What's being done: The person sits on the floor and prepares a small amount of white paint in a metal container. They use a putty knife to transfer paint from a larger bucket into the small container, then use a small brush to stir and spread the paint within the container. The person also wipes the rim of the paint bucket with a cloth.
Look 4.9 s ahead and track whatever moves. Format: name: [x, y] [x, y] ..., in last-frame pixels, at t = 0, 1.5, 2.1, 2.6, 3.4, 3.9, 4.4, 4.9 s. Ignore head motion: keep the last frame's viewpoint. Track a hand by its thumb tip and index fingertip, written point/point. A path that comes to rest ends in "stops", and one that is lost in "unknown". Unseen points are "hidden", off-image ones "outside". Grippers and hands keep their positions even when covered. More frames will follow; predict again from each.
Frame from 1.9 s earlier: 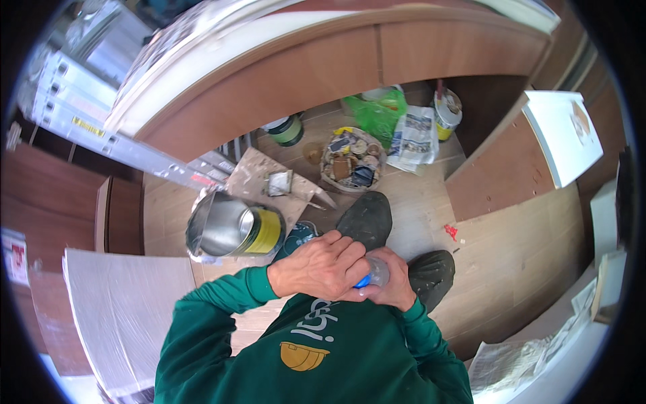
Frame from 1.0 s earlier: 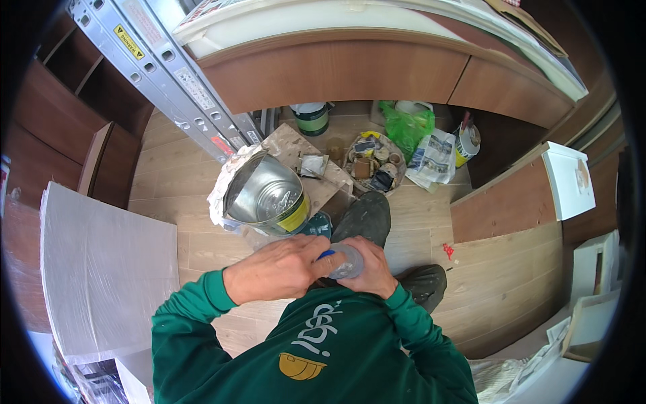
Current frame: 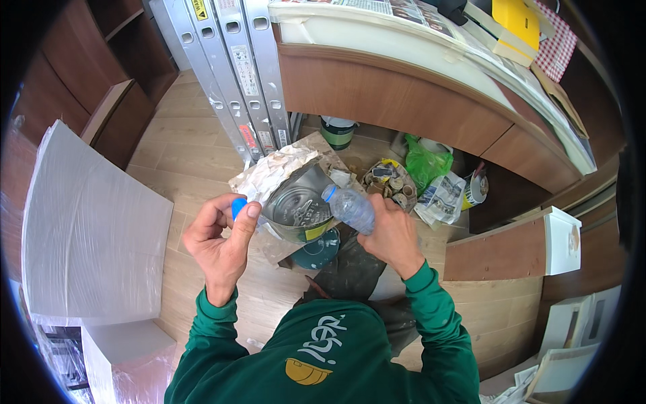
clear plastic bottle: [352, 209] [347, 208] [368, 262] [389, 273] [395, 290] [427, 276] [449, 164] [429, 160]
blue bottle cap: [239, 208] [280, 213] [359, 245] [391, 254] [409, 275] [436, 262] [440, 150] [429, 151]
left hand: [257, 206]/[243, 202] [288, 214]/[283, 204] [363, 251]/[350, 246] [390, 260]/[382, 253] [402, 285]/[401, 271] [427, 274]/[433, 259] [442, 156]/[436, 142] [428, 156]/[423, 149]
right hand: [363, 233]/[372, 205] [352, 234]/[359, 203] [368, 279]/[383, 253] [385, 289]/[404, 269] [391, 306]/[403, 285] [408, 288]/[420, 266] [417, 297]/[430, 294] [405, 313]/[413, 313]

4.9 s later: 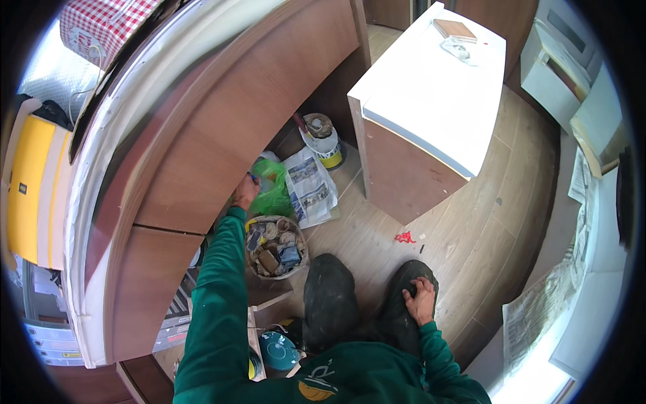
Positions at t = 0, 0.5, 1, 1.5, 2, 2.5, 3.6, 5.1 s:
small square paint container: [223, 319] [223, 319] [223, 319] [223, 319] [223, 319] [223, 319] [223, 319] [296, 314]
thin paintbrush: [247, 327] [247, 327] [247, 327] [247, 327] [247, 327] [247, 327] [237, 318] [287, 357]
left hand: [258, 180]/[250, 181] [267, 181]/[260, 177] [264, 180]/[258, 176] [323, 251]/[321, 252] [318, 342]/[310, 334] [262, 399]/[250, 398] outside [299, 352]/[260, 333]
right hand: [405, 293]/[412, 282] [406, 294]/[413, 285] [407, 293]/[414, 285] [412, 288]/[417, 280] [391, 285]/[393, 275] [285, 327]/[288, 316] [244, 306]/[248, 302] [290, 328]/[297, 325]

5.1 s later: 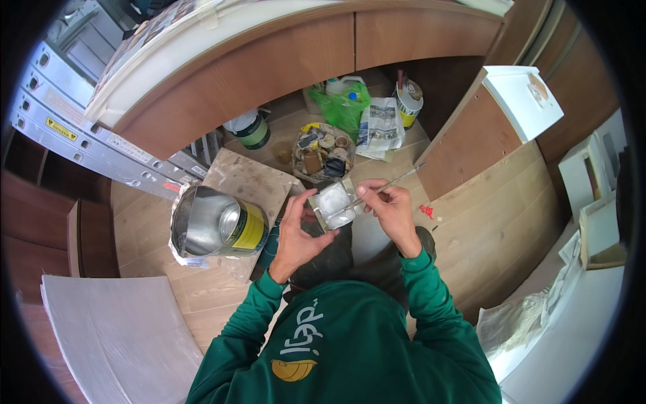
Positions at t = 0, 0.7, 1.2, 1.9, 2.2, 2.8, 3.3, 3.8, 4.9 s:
small square paint container: [334, 205] [347, 206] [346, 202] [345, 198] [348, 197] [336, 195] [341, 196] [343, 195] [360, 207]
thin paintbrush: [376, 191] [401, 231] [403, 235] [394, 224] [396, 232] [390, 231] [400, 209] [396, 213] [413, 219]
left hand: [333, 231]/[315, 189] [346, 233]/[331, 189] [344, 228]/[329, 185] [344, 223]/[327, 184] [346, 223]/[328, 184] [336, 222]/[316, 184] [341, 221]/[322, 183] [343, 219]/[326, 182] [352, 230]/[343, 187]
right hand: [361, 188]/[360, 194] [376, 223]/[375, 217] [376, 224]/[375, 216] [371, 219]/[370, 211] [372, 219]/[371, 210] [363, 218]/[363, 210] [373, 205]/[372, 205] [365, 212]/[364, 208] [387, 213]/[384, 206]

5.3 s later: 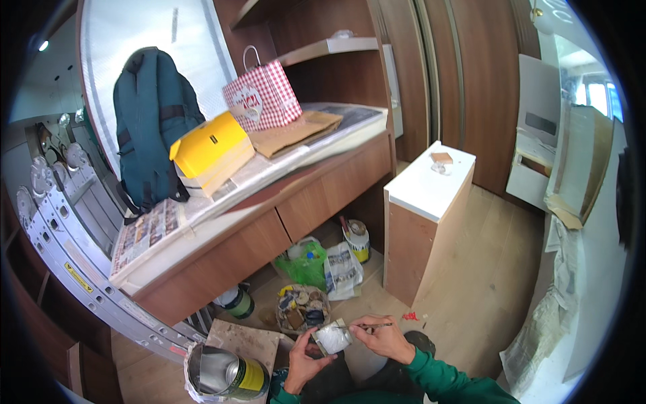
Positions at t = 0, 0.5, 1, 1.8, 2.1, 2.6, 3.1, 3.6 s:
small square paint container: [332, 337] [311, 342] [268, 338] [256, 344] stops
thin paintbrush: [367, 325] [342, 337] [289, 333] [269, 336] [272, 333] [272, 333] hidden hidden
small white cloth: [441, 169] [441, 169] [441, 169] [441, 169] [441, 169] [445, 173] [413, 170] [251, 345]
left hand: [336, 357]/[316, 328] [325, 364]/[299, 340] [301, 385]/[277, 377] [294, 393]/[286, 385] [300, 395]/[295, 387] [320, 372]/[314, 366] [307, 384]/[294, 369] [214, 394]/[180, 377]
right hand: [352, 334]/[351, 330] [333, 337]/[329, 333] [282, 336]/[281, 337] [265, 332]/[273, 336] [348, 294]/[346, 290] [437, 171]/[439, 167] [413, 162]/[409, 161] [241, 339]/[237, 339]

